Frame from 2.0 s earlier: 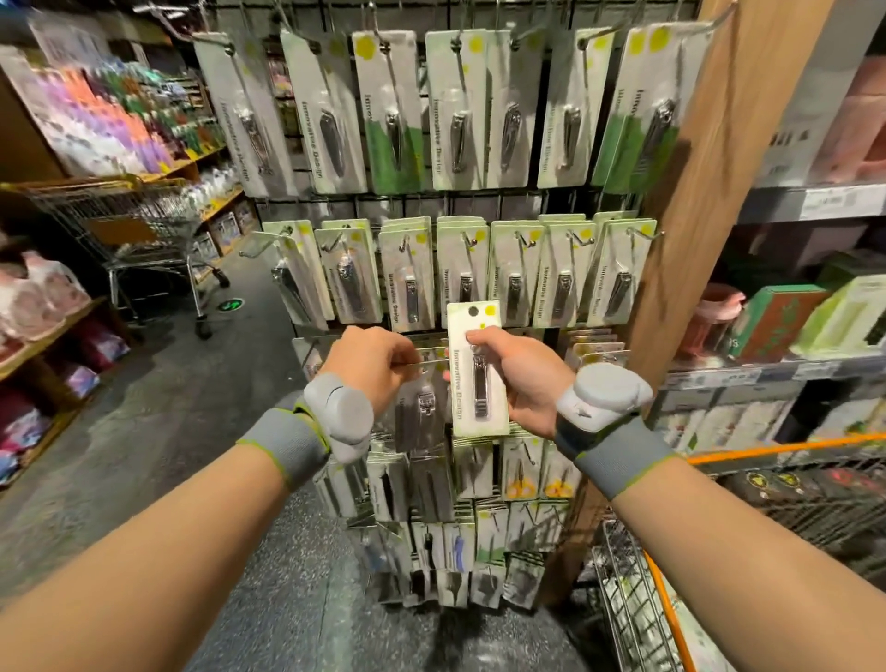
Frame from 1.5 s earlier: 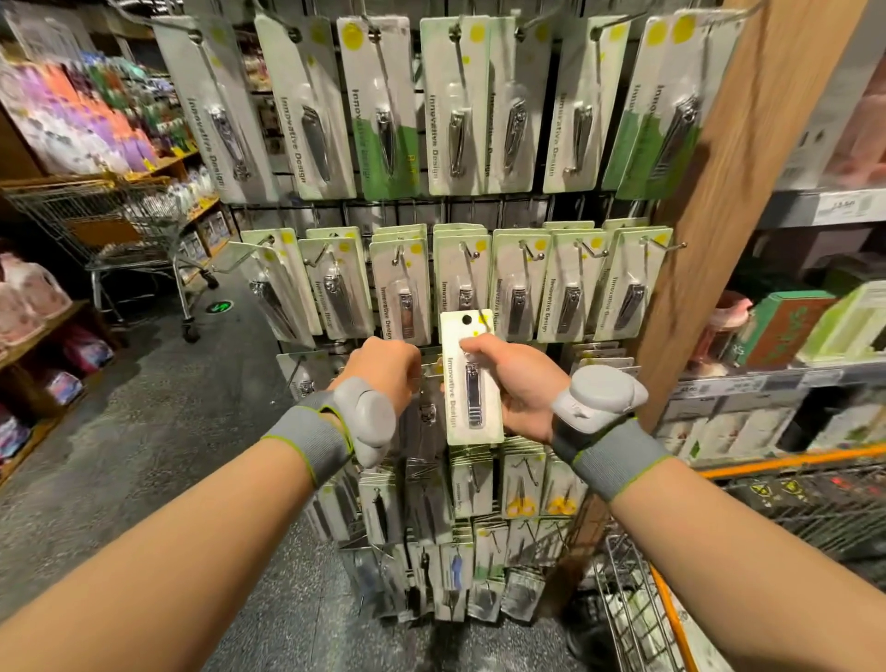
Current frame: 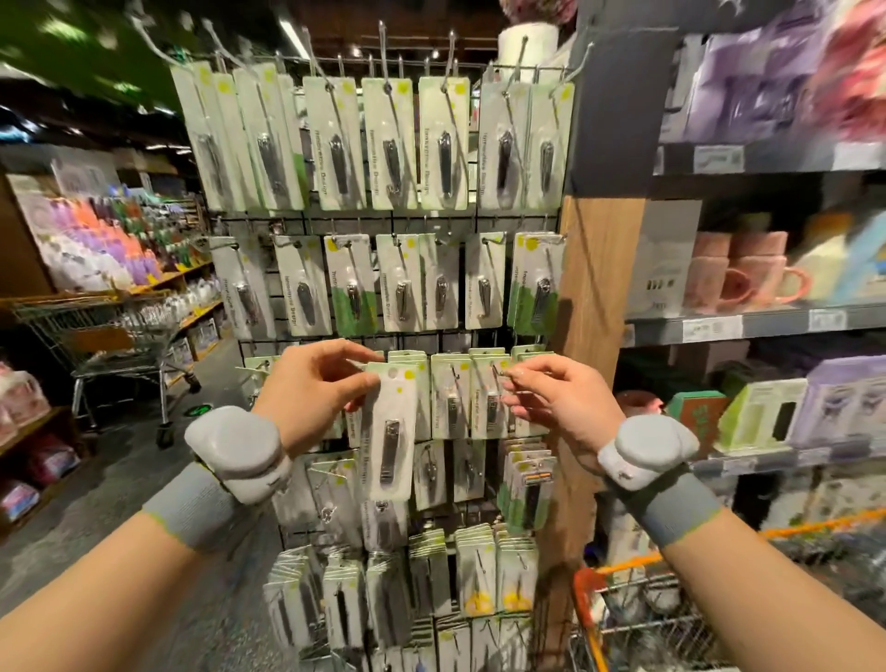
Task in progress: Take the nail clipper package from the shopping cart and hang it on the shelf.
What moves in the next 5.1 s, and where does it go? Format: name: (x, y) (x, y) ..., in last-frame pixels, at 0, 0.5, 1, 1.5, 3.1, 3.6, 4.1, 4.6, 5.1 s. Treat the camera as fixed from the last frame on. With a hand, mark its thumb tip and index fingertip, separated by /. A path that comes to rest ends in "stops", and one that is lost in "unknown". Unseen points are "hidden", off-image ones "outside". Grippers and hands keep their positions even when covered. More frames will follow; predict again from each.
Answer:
white nail clipper package: (390, 432) (391, 428) (403, 405) (407, 407) hidden hidden hidden hidden hidden
left hand: (380, 378)/(386, 366) (375, 380)/(376, 378) (398, 374)/(404, 372) (394, 365)/(400, 363) outside unknown
right hand: (509, 371)/(507, 375) (443, 387)/(445, 381) (414, 376)/(422, 374) (415, 368)/(420, 360) unknown

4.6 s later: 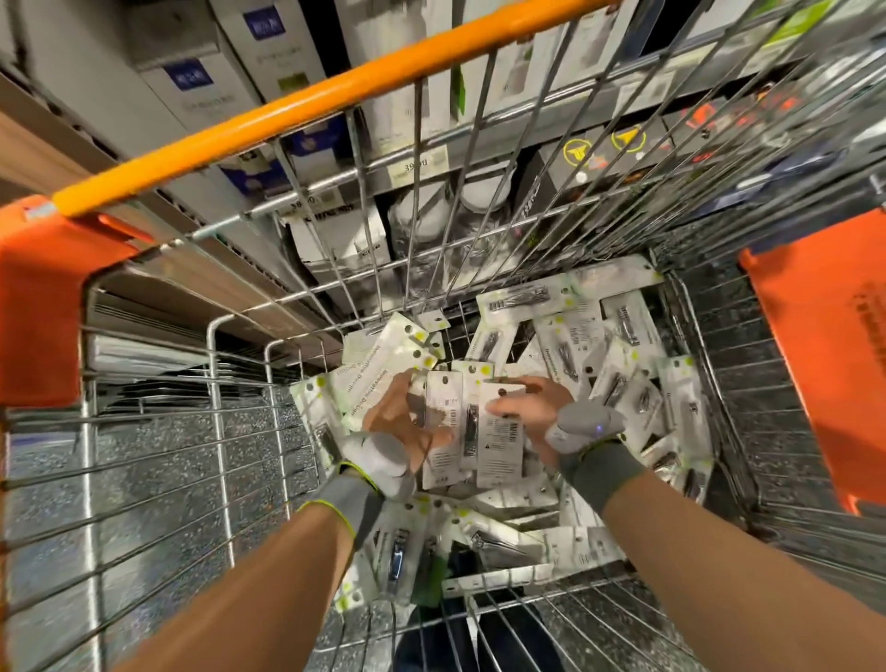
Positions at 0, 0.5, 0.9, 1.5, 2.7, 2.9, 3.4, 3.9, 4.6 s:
pale blue nail clipper package: hidden hidden hidden hidden (439, 458) (446, 433) (469, 326) hidden hidden
white nail clipper package: hidden hidden hidden hidden (521, 352) (539, 340) hidden hidden hidden
large nail clipper package: hidden hidden hidden hidden (552, 294) (568, 268) hidden hidden hidden
white nail clipper package: (500, 435) (506, 443) (523, 416) (547, 399) (549, 404) (567, 401) hidden hidden hidden
left hand: (452, 427)/(428, 381) (457, 411)/(436, 392) (460, 372)/(439, 364) (461, 338)/(454, 331) (443, 432)/(439, 417) (461, 402)/(445, 390) (467, 226)/(391, 196) unknown
right hand: (482, 407)/(495, 388) (472, 402)/(485, 386) (501, 341)/(516, 345) (555, 326)/(518, 316) (545, 338)/(518, 320) (587, 315)/(541, 289) unknown

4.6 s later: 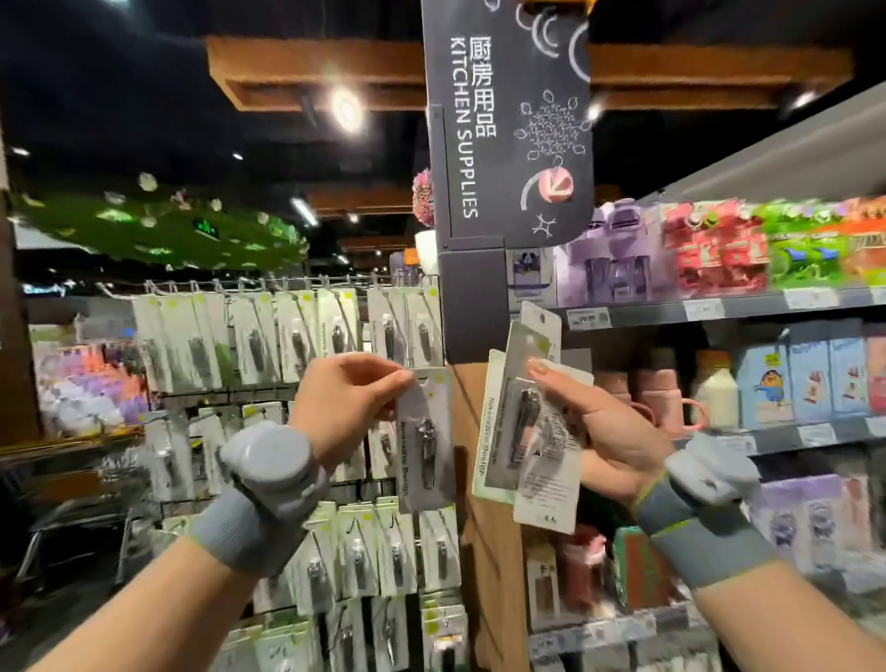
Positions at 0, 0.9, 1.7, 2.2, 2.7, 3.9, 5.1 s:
pale blue nail clipper package: (425, 439) (372, 317) (378, 330) stops
white nail clipper package: (514, 413) (411, 297) (404, 290) (387, 298) (305, 268) (316, 512) (381, 556)
green-edged nail clipper package: (489, 430) (401, 325) (398, 312) (390, 308) (380, 303) (397, 461) (413, 484)
large nail clipper package: (537, 339) (445, 246) (439, 245) (429, 247) (416, 254) (422, 394) (439, 422)
white nail clipper package: (552, 460) (453, 344) (446, 332) (438, 344) (419, 333) (440, 472) (450, 494)
left hand: (414, 373)/(415, 376) (357, 263)/(359, 268) (359, 274)/(372, 276) (383, 221)/(387, 255) (298, 232)/(296, 232) (315, 462)/(314, 452) (378, 510)/(389, 512)
right hand: (538, 378)/(507, 366) (431, 278)/(415, 278) (420, 272)/(406, 272) (405, 278)/(396, 277) (396, 266)/(384, 268) (413, 409)/(401, 411) (430, 438)/(418, 445)

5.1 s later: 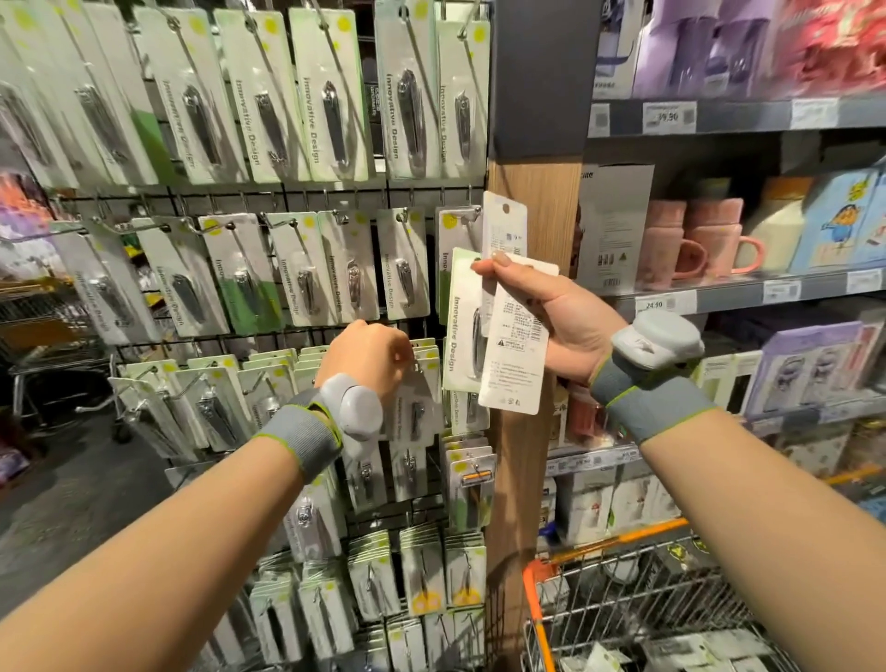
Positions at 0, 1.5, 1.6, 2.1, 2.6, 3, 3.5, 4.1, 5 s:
white nail clipper package: (413, 406) (378, 405) stops
green-edged nail clipper package: (464, 324) (366, 334) (342, 338) (282, 367) (119, 350) (139, 298) (157, 288) (175, 286) (177, 286)
large nail clipper package: (504, 238) (497, 245) (498, 245) (424, 253) (198, 202) (133, 171) (138, 159) (129, 157) outside
white nail clipper package: (516, 337) (542, 336) (542, 336) (495, 345) (265, 319) (198, 292) (213, 274) (206, 270) (224, 243)
left hand: (402, 356)/(415, 358) (342, 272)/(344, 252) (316, 273)/(324, 248) (249, 300)/(251, 286) (67, 289)/(63, 277) (79, 239)/(66, 222) (112, 217)/(131, 213) (111, 203)/(133, 204) outside
right hand: (486, 264)/(475, 270) (510, 259)/(496, 266) (508, 254)/(497, 265) (449, 263)/(429, 278) (239, 218)/(207, 220) (171, 195)/(138, 189) (173, 176)/(136, 171) (158, 164)/(129, 158) (168, 130)/(164, 156)

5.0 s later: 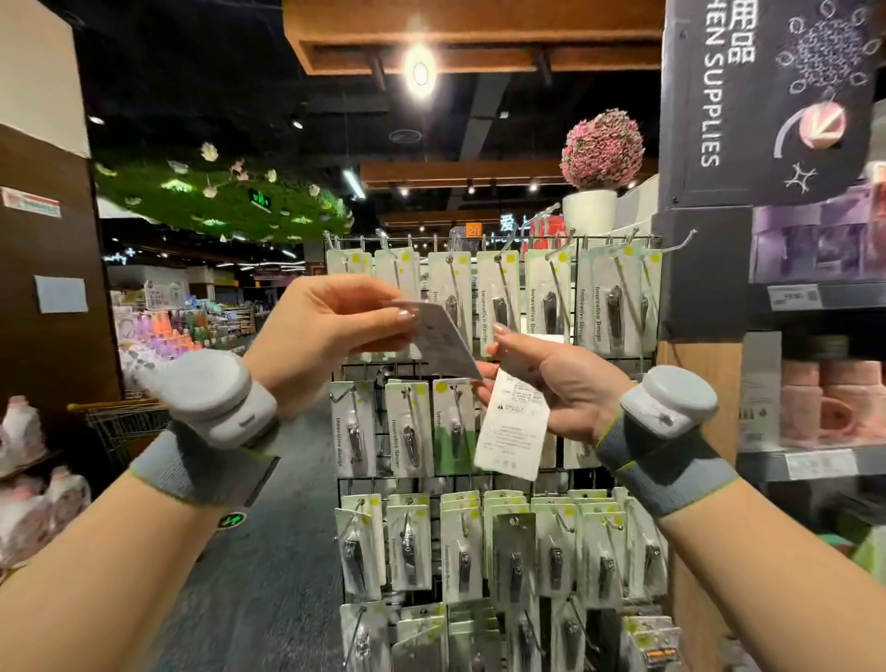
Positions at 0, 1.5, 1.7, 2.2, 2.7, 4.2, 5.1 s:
large nail clipper package: (443, 339) (488, 378) (484, 379) (556, 335) (601, 300) (637, 296) hidden
white nail clipper package: (515, 416) (551, 374) (591, 380) (682, 332) (681, 315) (707, 267) (665, 252)
left hand: (409, 321)/(420, 311) (468, 329)/(459, 312) (480, 324)/(478, 307) (554, 281)/(552, 268) (604, 251)/(602, 235) (675, 175)/(654, 184) (648, 204)/(646, 202)
right hand: (484, 338)/(485, 356) (493, 348)/(505, 329) (540, 347)/(545, 332) (643, 298)/(649, 280) (649, 297)/(649, 273) (685, 191)/(677, 199) (681, 175)/(673, 181)

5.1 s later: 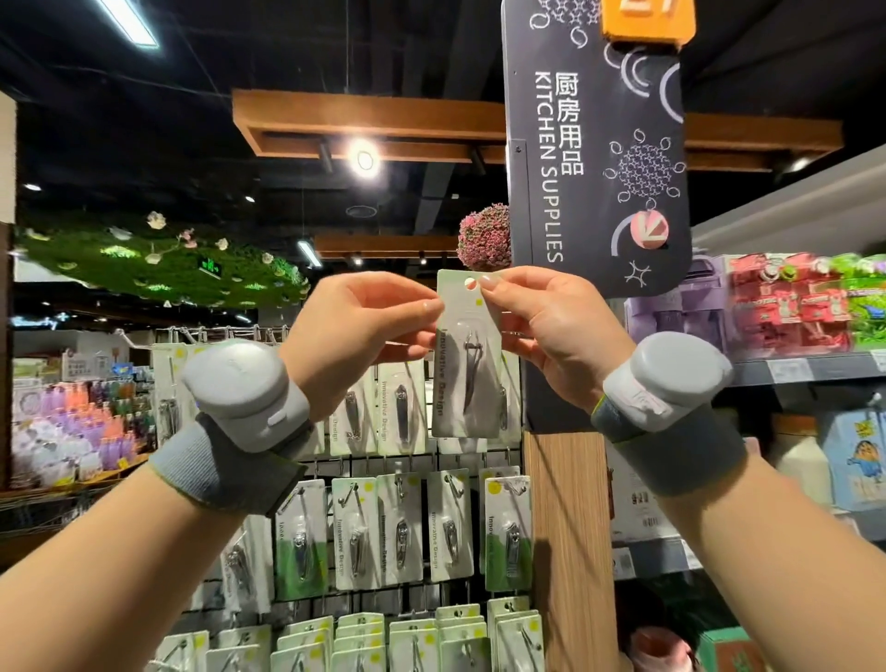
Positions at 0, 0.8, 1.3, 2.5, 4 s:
white nail clipper package: (468, 355) (480, 365) (453, 344) (509, 390) hidden
left hand: (439, 309)/(444, 306) (456, 319)/(457, 303) (437, 297)/(433, 271) (500, 312)/(494, 315) outside
right hand: (477, 280)/(471, 286) (463, 384)/(452, 347) (572, 297)/(559, 320) (513, 348)/(520, 354) outside

